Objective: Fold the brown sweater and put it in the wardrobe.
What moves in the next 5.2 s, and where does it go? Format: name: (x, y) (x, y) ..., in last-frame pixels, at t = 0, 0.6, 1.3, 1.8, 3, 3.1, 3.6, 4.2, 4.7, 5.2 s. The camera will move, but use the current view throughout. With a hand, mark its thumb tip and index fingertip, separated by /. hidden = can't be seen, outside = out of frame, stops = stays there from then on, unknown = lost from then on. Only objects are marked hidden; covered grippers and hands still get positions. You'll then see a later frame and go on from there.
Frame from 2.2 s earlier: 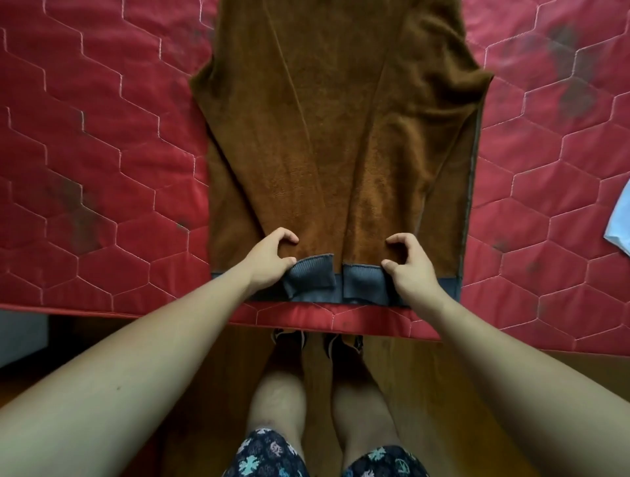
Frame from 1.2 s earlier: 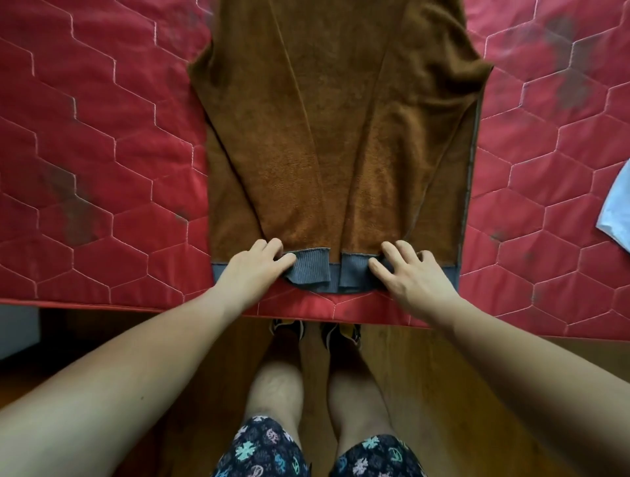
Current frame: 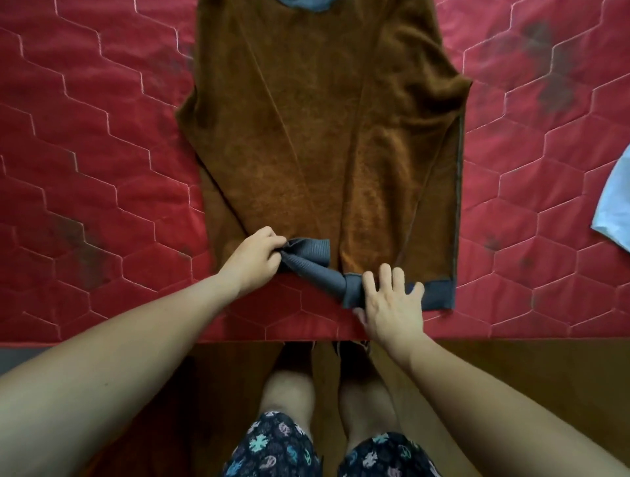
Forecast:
brown sweater: (327, 143) (326, 130) (323, 84) (320, 156) (321, 110) (322, 115) (317, 120) (300, 135) (317, 123) (375, 99)
left hand: (275, 252)/(281, 258) (266, 250)/(279, 241) (266, 186)/(281, 157) (287, 255)/(280, 230) (246, 24)/(242, 0) (255, 44)/(247, 1) (286, 110)/(278, 68) (217, 184)/(193, 169) (247, 186)/(233, 175) (451, 157)/(431, 150)
right hand: (357, 314)/(373, 281) (406, 259)/(403, 253) (387, 176)/(374, 159) (357, 253)/(359, 235) (395, 9)/outside (375, 25)/outside (327, 112)/(329, 61) (218, 106)/(189, 96) (234, 102)/(241, 87) (428, 41)/(418, 38)

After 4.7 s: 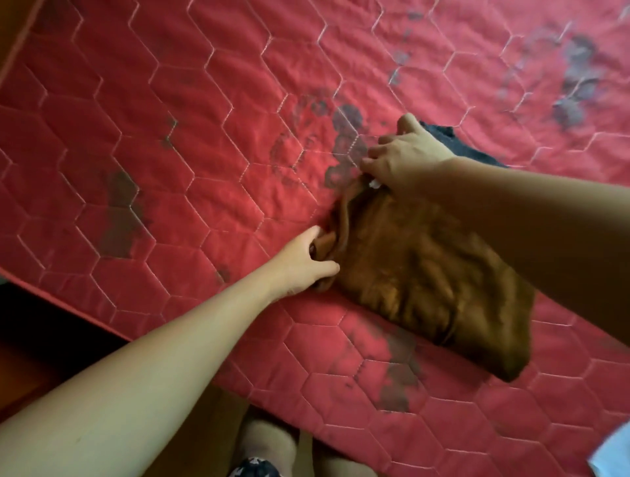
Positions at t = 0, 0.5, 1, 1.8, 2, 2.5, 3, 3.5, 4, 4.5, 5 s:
brown sweater: (433, 256) (486, 257) (490, 263) (444, 247) (435, 242) (435, 242) (435, 242) (441, 255) (427, 264) (428, 290) hidden
left hand: (335, 269)/(329, 253) (533, 362)/(515, 338) (468, 310)/(472, 280) (425, 196)/(438, 158) (402, 240)/(416, 202) (392, 228)/(404, 190) (393, 224)/(400, 185) (390, 232)/(396, 189) (372, 238)/(371, 189) (361, 273)/(382, 231) unknown
right hand: (366, 185)/(377, 172) (566, 249)/(556, 237) (545, 248)/(538, 234) (497, 283)/(529, 250) (447, 264)/(473, 223) (464, 259)/(496, 227) (477, 259)/(520, 251) (521, 274)/(542, 272) (494, 290)/(517, 285) (493, 315)/(513, 272) unknown

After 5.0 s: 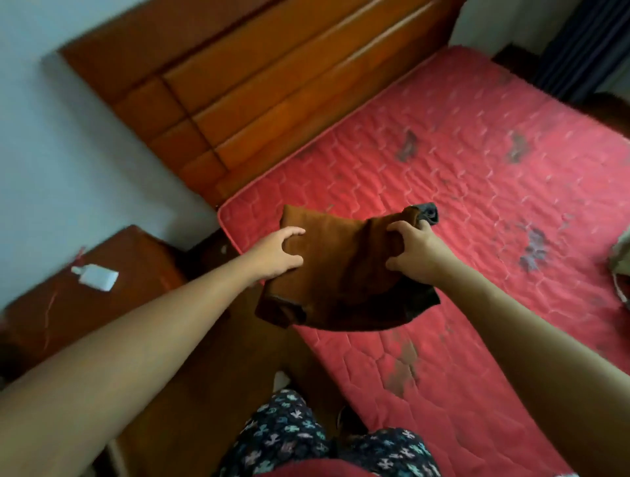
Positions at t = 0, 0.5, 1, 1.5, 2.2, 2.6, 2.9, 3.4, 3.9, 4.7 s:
brown sweater: (345, 270) (83, 346) outside outside outside outside outside outside outside outside
left hand: (302, 261)/(308, 231) outside outside outside outside outside outside outside outside outside
right hand: (386, 265)/(387, 227) (97, 308)/(89, 269) outside outside outside outside outside outside outside outside

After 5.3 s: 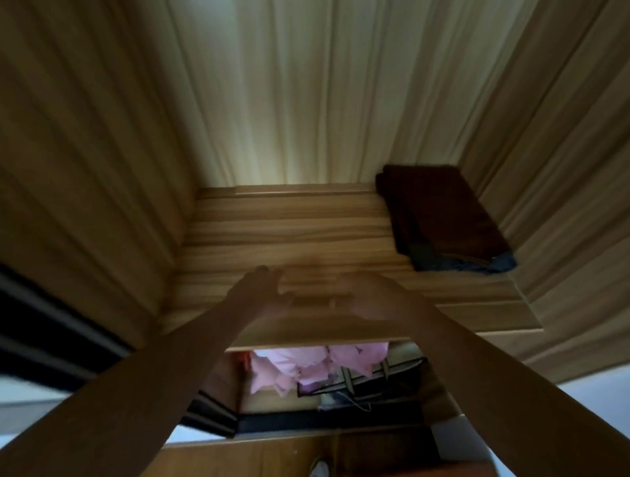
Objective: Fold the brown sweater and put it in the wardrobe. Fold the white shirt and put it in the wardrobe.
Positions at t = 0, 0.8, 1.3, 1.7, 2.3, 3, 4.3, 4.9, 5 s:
left hand: (295, 294)/(286, 275) outside unknown
right hand: (332, 305)/(335, 287) outside unknown

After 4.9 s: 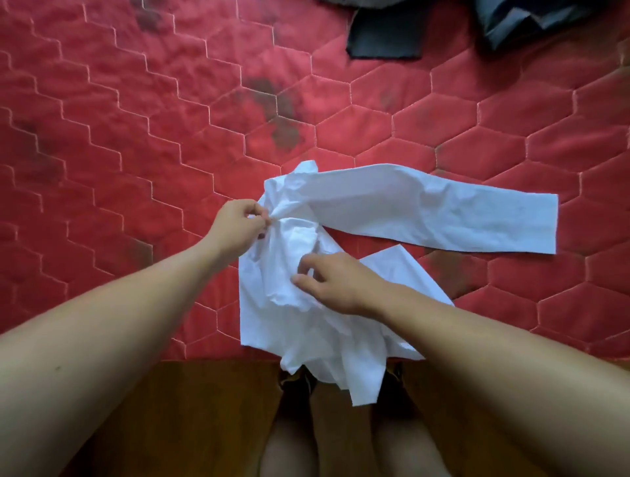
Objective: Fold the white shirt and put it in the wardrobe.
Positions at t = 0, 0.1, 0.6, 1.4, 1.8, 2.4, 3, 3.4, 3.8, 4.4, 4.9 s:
white shirt: (325, 270) (319, 280) (335, 285) hidden hidden hidden hidden hidden hidden hidden hidden
left hand: (260, 224)/(268, 225) (258, 228)/(265, 223) (277, 251)/(293, 232) unknown
right hand: (295, 275)/(302, 281) (312, 228)/(319, 234) (316, 200)/(314, 202) unknown

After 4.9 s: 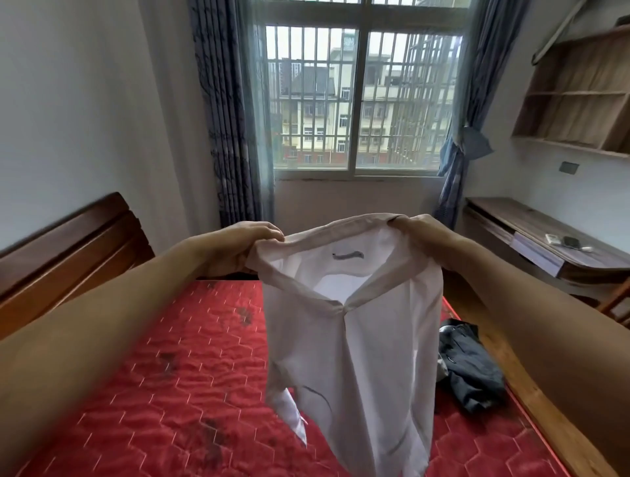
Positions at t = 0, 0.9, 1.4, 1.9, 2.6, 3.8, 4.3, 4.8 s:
white shirt: (352, 339) (328, 331) (361, 332) (383, 381) (304, 440) (299, 434) (299, 434) (299, 447)
left hand: (283, 246)/(288, 245) (250, 218)/(251, 226) (270, 249)/(267, 246) (247, 266)/(250, 247) (220, 352)/(223, 359) (263, 391)/(257, 380) outside/(259, 470) outside
right hand: (387, 219)/(388, 238) (405, 240)/(406, 244) (435, 224)/(434, 227) (438, 239)/(456, 253) (364, 339)/(374, 348) (330, 382)/(334, 376) outside/(334, 466) outside

